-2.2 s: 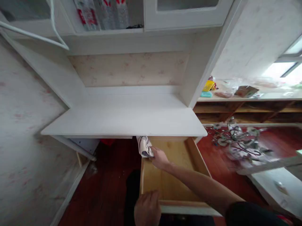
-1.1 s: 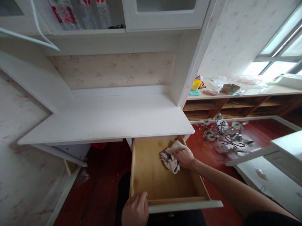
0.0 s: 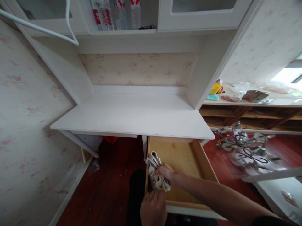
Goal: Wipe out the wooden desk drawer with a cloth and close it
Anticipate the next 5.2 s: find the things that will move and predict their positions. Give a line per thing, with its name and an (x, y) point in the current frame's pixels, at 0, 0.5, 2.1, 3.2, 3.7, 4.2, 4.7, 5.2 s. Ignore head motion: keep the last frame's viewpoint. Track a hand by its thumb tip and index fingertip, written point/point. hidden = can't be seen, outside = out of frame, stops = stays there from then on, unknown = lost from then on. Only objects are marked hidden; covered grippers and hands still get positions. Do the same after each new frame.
beige patterned cloth: (156, 174) (154, 150) (138, 195) (215, 193) (210, 177) (194, 150) (214, 187) (188, 197)
right hand: (157, 173)/(154, 173) (155, 151)/(153, 147) (150, 205)/(146, 195) (241, 200)/(226, 192) (218, 182)/(208, 178) (200, 152)/(195, 149) (234, 196)/(219, 186) (199, 203)/(196, 199)

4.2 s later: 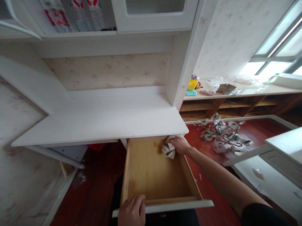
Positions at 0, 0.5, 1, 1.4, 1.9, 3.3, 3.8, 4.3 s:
beige patterned cloth: (170, 147) (185, 179) (159, 194) (125, 196) (113, 200) outside (192, 200) (214, 196)
wooden drawer with white front: (157, 174) (155, 172) (154, 171) (154, 170) (154, 170) (154, 170) (153, 169) (154, 155)
left hand: (139, 200)/(144, 199) (141, 200)/(145, 198) (138, 209)/(142, 205) (109, 206)/(109, 202) (113, 210)/(117, 204) unknown
right hand: (175, 147)/(171, 145) (200, 184)/(189, 177) (168, 198)/(166, 195) (132, 196)/(131, 192) (122, 201)/(116, 195) outside/(102, 225) (205, 209)/(189, 195) (218, 198)/(213, 189)

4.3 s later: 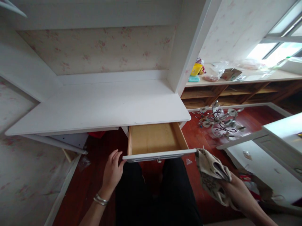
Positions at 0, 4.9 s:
wooden drawer with white front: (157, 142) (149, 128)
left hand: (125, 159)/(122, 152) (125, 116)/(124, 112)

